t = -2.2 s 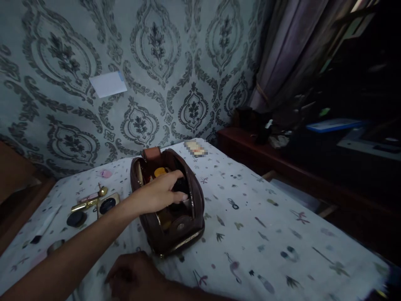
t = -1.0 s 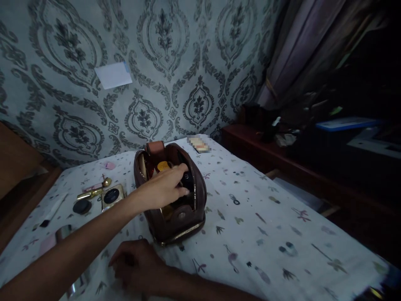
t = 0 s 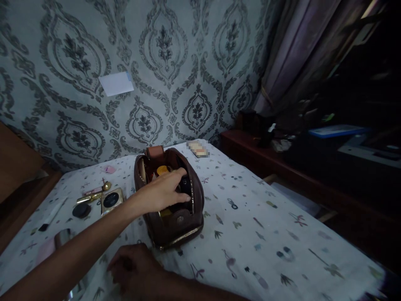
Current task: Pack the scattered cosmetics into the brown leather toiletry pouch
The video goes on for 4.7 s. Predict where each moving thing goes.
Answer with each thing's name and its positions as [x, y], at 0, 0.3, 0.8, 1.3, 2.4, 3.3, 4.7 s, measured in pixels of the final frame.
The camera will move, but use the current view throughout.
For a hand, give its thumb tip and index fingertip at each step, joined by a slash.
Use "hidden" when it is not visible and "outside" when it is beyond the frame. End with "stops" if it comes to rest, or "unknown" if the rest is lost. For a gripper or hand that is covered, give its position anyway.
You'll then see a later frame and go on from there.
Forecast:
left hand: [187, 196]/[188, 182] [179, 191]/[181, 183] [182, 190]/[185, 182] [182, 191]/[188, 179] [118, 236]/[131, 232] [59, 240]/[63, 231] [109, 218]/[104, 187]

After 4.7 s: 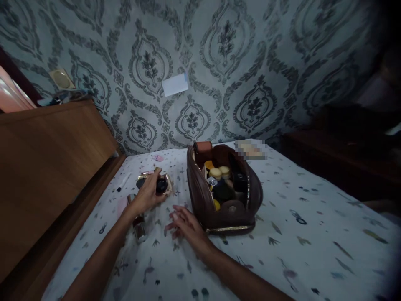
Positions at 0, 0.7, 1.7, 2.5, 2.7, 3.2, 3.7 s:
gold square compact: [162, 185] [165, 204] [162, 207] [161, 208] [160, 212] [164, 213] [165, 211]
left hand: [164, 195]/[162, 170] [167, 220]/[155, 187] [163, 222]/[153, 190] [165, 222]/[153, 193] [169, 226]/[155, 195] [172, 226]/[154, 197] [167, 224]/[151, 197]
right hand: [173, 214]/[171, 208] [174, 211]/[170, 209] [170, 212]/[167, 211] [164, 224]/[167, 205] [164, 227]/[166, 206] [170, 216]/[164, 211] [176, 209]/[163, 219]

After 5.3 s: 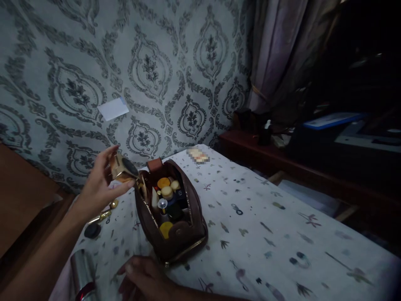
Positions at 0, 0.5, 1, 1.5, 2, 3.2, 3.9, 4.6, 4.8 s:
gold square compact: [125, 168] [148, 165] [151, 173] [152, 180] [152, 181] [149, 184] [148, 186] hidden hidden
left hand: [134, 178]/[119, 147] [151, 177]/[153, 157] [152, 184]/[152, 170] [148, 190]/[155, 175] [149, 194]/[155, 180] [148, 195]/[150, 187] [146, 194]/[152, 182] [147, 185]/[148, 183] [145, 181]/[146, 183]
right hand: [128, 264]/[117, 275] [127, 264]/[118, 283] [125, 265]/[117, 285] [125, 266]/[117, 287] [125, 267]/[117, 291] [123, 270]/[117, 292] stops

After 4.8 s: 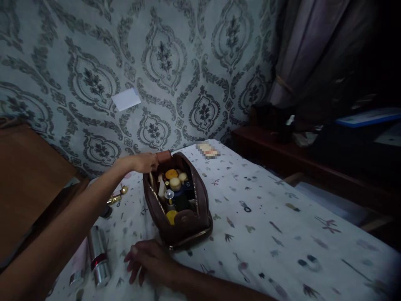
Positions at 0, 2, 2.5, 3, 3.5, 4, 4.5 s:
left hand: [154, 171]/[155, 173] [149, 173]/[147, 178] unknown
right hand: [131, 247]/[126, 265] [130, 251]/[126, 268] [130, 252]/[125, 269] [129, 252]/[125, 269] [129, 252]/[125, 269] [120, 262]/[122, 272] [108, 269]/[118, 278]

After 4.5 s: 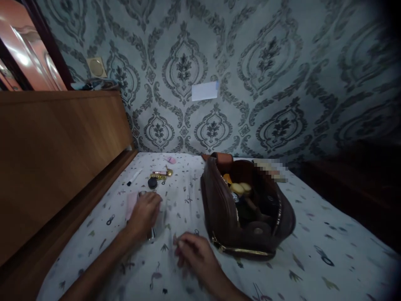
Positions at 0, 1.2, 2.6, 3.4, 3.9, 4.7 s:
pink lip gloss tube: [159, 173] [159, 173] [159, 173] [159, 174] [163, 171] [164, 211]
small pink bottle with clear cap: [171, 160] [172, 162] [171, 202] stops
left hand: [158, 204]/[163, 205] [194, 253]/[192, 249] [184, 258]/[179, 257] [184, 264]/[182, 258] [179, 259]/[178, 262] [156, 209]/[160, 208]
right hand: [177, 237]/[174, 248] [170, 161]/[174, 159] [168, 172]/[170, 169] [162, 172]/[164, 170] [164, 170]/[167, 173] [169, 218]/[171, 209]

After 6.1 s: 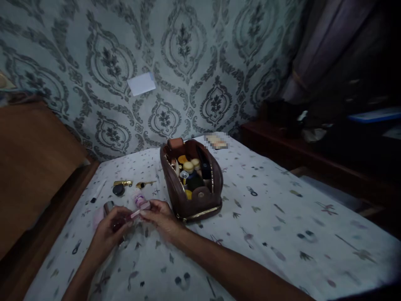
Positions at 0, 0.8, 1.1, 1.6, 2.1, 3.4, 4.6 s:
pink lip gloss tube: [137, 213] [164, 203] [175, 196] [203, 175] [203, 157] [189, 158] hidden
left hand: [133, 222]/[129, 217] [161, 218]/[159, 209] [168, 215]/[166, 215] [168, 205]/[168, 203] [167, 206]/[169, 205] [168, 209]/[171, 211] unknown
right hand: [138, 214]/[140, 208] [166, 198]/[160, 184] [178, 193]/[175, 176] [207, 168]/[212, 165] [206, 155]/[206, 151] [192, 161]/[187, 157] [178, 147]/[175, 149]

